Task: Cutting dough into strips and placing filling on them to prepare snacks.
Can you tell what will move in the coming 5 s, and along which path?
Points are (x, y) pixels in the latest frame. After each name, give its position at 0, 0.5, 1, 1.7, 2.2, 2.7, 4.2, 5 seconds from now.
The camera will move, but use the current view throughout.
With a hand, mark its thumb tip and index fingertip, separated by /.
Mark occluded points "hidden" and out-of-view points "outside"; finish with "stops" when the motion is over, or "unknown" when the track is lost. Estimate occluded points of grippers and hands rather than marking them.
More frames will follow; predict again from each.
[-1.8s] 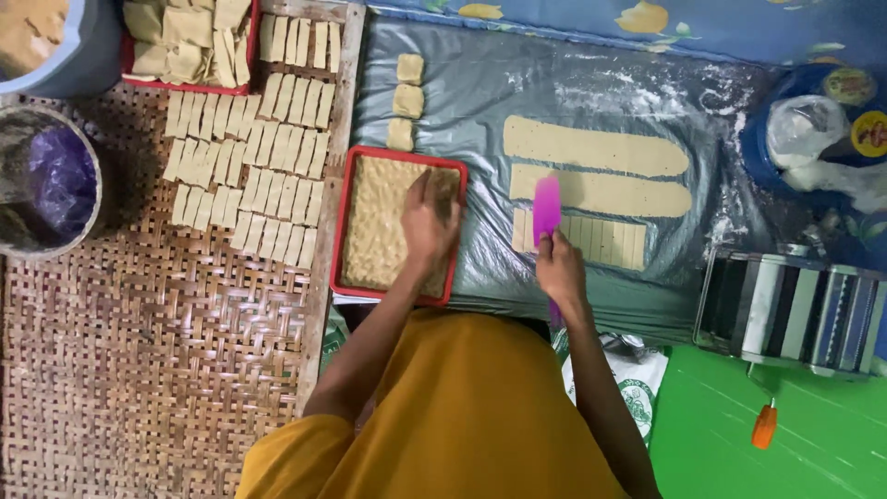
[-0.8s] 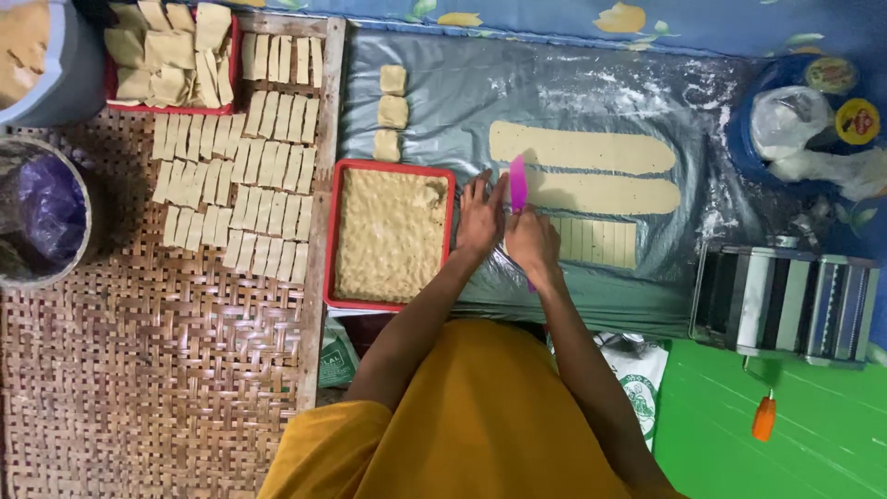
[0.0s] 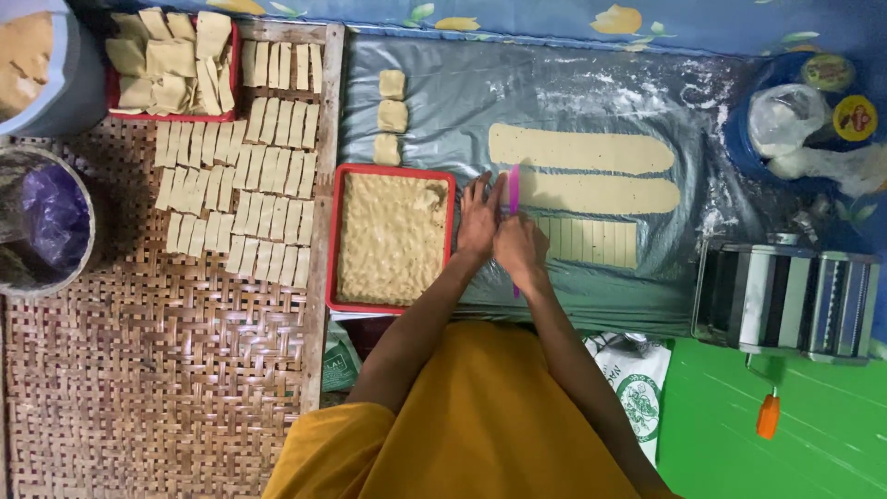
pink plastic knife: (514, 218) (519, 241) (532, 227) (527, 214) (527, 211) (527, 230) (538, 216) (536, 212)
left hand: (499, 215)/(504, 177) (491, 210)/(503, 176) (518, 212)/(522, 181) (518, 210)/(518, 179) (514, 211)/(518, 179) (514, 215)/(519, 180) (521, 221)/(526, 189) (523, 220)/(524, 187)
right hand: (500, 234)/(509, 233) (504, 257)/(512, 259) (529, 228)/(531, 239) (521, 214)/(526, 224) (508, 215)/(519, 227) (516, 236)/(522, 246) (532, 214)/(538, 226) (525, 217)/(529, 228)

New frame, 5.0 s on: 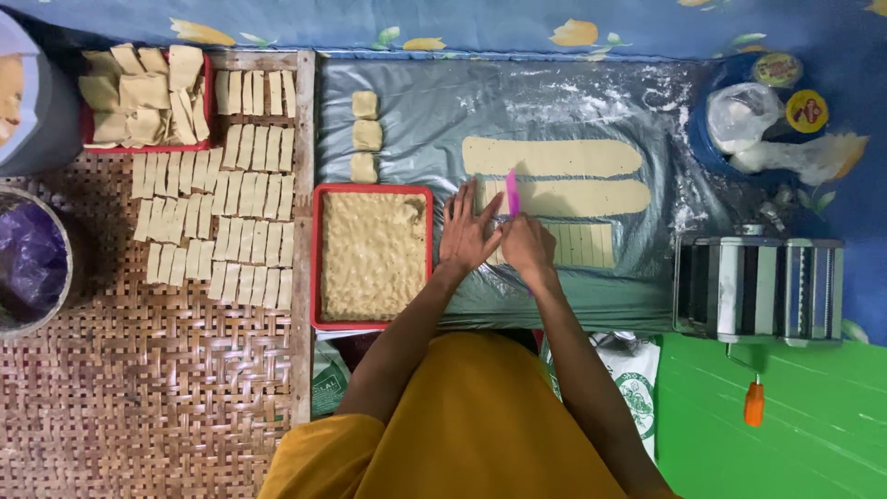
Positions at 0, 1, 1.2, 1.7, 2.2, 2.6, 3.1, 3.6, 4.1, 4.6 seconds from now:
pink plastic knife: (516, 219) (520, 254) (519, 249) (526, 218) (529, 225) (529, 217) (524, 215) (524, 217) (527, 229) (529, 258)
right hand: (505, 224)/(510, 234) (516, 257)/(519, 270) (512, 250)/(513, 267) (521, 220)/(527, 232) (524, 223)/(531, 233) (525, 221)/(528, 231) (510, 230)/(515, 237) (507, 233)/(520, 231) (516, 229)/(523, 240) (523, 258)/(527, 273)

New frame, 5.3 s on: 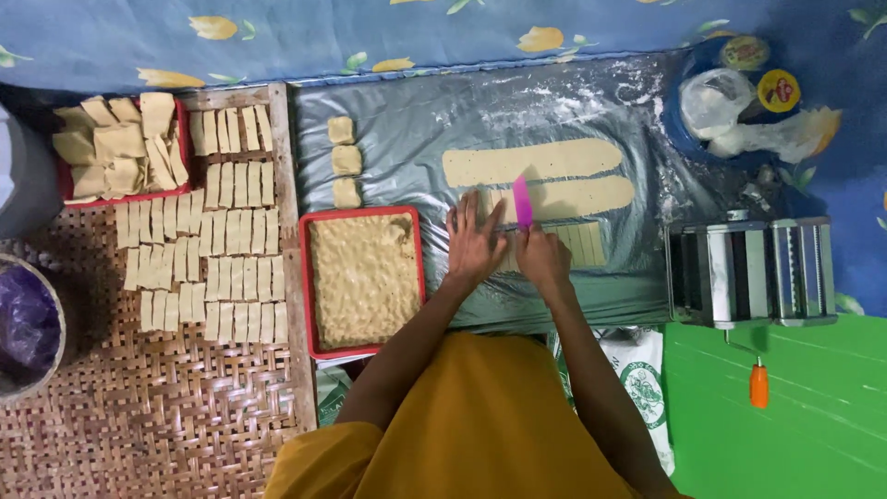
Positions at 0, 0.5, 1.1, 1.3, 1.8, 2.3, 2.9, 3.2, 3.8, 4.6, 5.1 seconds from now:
pink plastic knife: (525, 227) (522, 227) (518, 227) (522, 240) (524, 256) (522, 224) (529, 221) (529, 219) (529, 221) (533, 241) (537, 217)
left hand: (503, 237)/(502, 204) (507, 236)/(506, 204) (493, 235)/(490, 204) (493, 234)/(489, 204) (493, 233)/(488, 203) (493, 234)/(489, 205) (517, 223)/(513, 193) (518, 220)/(513, 192) (517, 224)/(513, 191) (500, 233)/(496, 202) (518, 229)/(516, 199)
right hand: (520, 232)/(529, 238) (517, 232)/(526, 239) (511, 238)/(519, 245) (517, 247)/(523, 257) (521, 259)/(526, 272) (517, 225)/(523, 236) (526, 223)/(532, 230) (525, 225)/(529, 233) (516, 221)/(523, 242) (525, 250)/(530, 259) (532, 224)/(536, 231)

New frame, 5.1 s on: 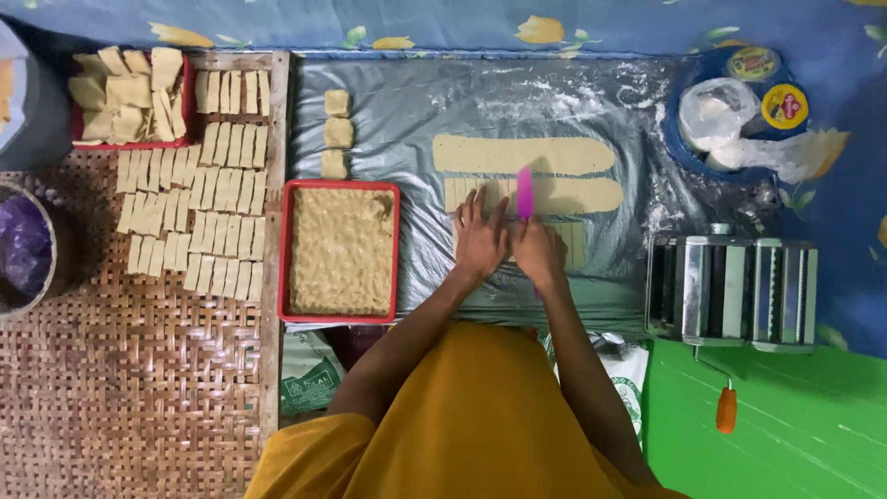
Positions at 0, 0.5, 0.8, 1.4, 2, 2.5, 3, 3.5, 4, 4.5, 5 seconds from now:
pink plastic knife: (525, 220) (534, 227) (532, 224) (527, 225) (534, 252) (530, 224) (541, 227) (539, 223) (537, 227) (541, 255) (544, 224)
left hand: (505, 231)/(507, 200) (523, 230)/(522, 195) (522, 229)/(520, 193) (517, 229)/(518, 195) (517, 231)/(519, 199) (519, 228)/(518, 201) (522, 230)/(526, 199) (523, 228)/(526, 197) (521, 224)/(524, 195) (518, 223)/(523, 195) (527, 231)/(533, 200)
right hand: (519, 227)/(523, 235) (531, 231)/(535, 243) (528, 230)/(534, 239) (514, 224)/(521, 243) (528, 255)/(534, 269) (519, 233)/(520, 249) (538, 229)/(544, 237) (534, 228)/(538, 238) (528, 236)/(532, 248) (530, 263)/(536, 275) (538, 230)/(545, 241)

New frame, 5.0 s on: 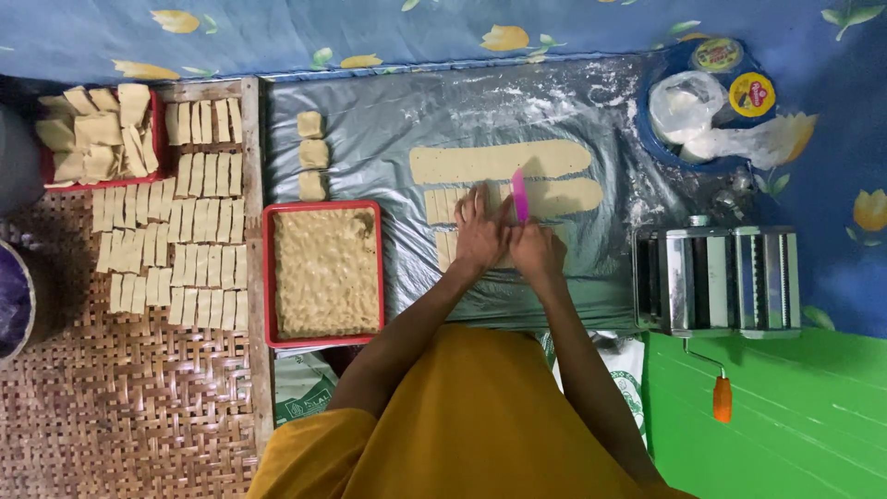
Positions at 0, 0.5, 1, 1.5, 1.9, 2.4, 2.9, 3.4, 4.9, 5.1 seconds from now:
pink plastic knife: (524, 222) (531, 222) (527, 220) (535, 240) (537, 250) (531, 218) (534, 215) (536, 210) (544, 250) (543, 233)
left hand: (508, 229)/(511, 198) (518, 231)/(518, 198) (517, 231)/(516, 197) (512, 228)/(515, 198) (512, 230)/(515, 200) (513, 231)/(517, 200) (519, 224)/(518, 186) stops
right hand: (518, 228)/(527, 238) (528, 228)/(533, 237) (521, 227)/(526, 236) (529, 248)/(533, 263) (537, 252)/(536, 269) (528, 223)/(534, 231) (529, 222)/(538, 231) (529, 218)/(537, 222) (536, 262)/(542, 272) (535, 240)/(537, 253)

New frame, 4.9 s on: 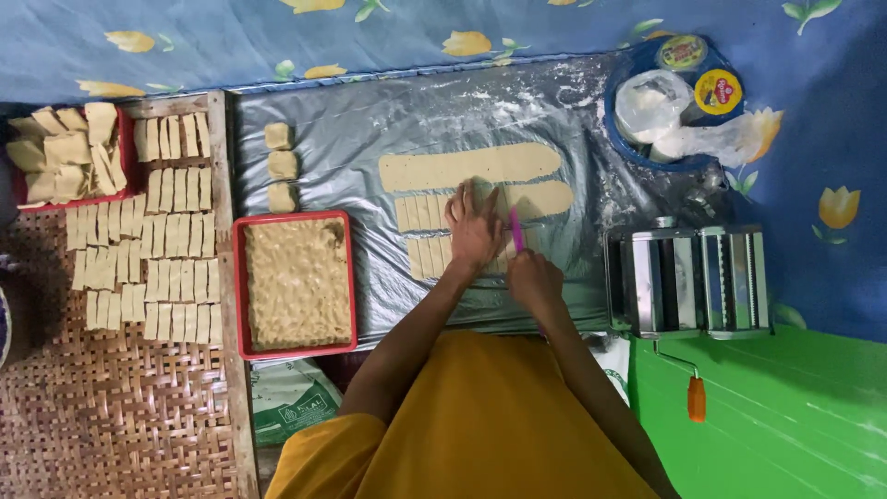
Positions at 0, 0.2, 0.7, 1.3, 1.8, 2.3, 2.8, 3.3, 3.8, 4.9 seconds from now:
pink plastic knife: (521, 254) (518, 237) (525, 225) (521, 223) (524, 228) (532, 257) (531, 225) (537, 221) (536, 218) (543, 249)
left hand: (498, 222)/(497, 191) (498, 224)/(498, 194) (509, 229)/(511, 193) (508, 230)/(508, 196) (505, 227)/(506, 193) (504, 223)/(504, 192) (509, 227)/(516, 194) (517, 226)/(522, 197) (518, 227)/(521, 197) (513, 221)/(516, 190)
right hand: (513, 266)/(520, 275) (509, 244)/(514, 257) (521, 230)/(528, 240) (516, 230)/(524, 236) (513, 238)/(521, 249) (527, 262)/(537, 274) (522, 230)/(532, 240) (533, 223)/(539, 237) (533, 221)/(541, 232) (542, 249)/(547, 268)

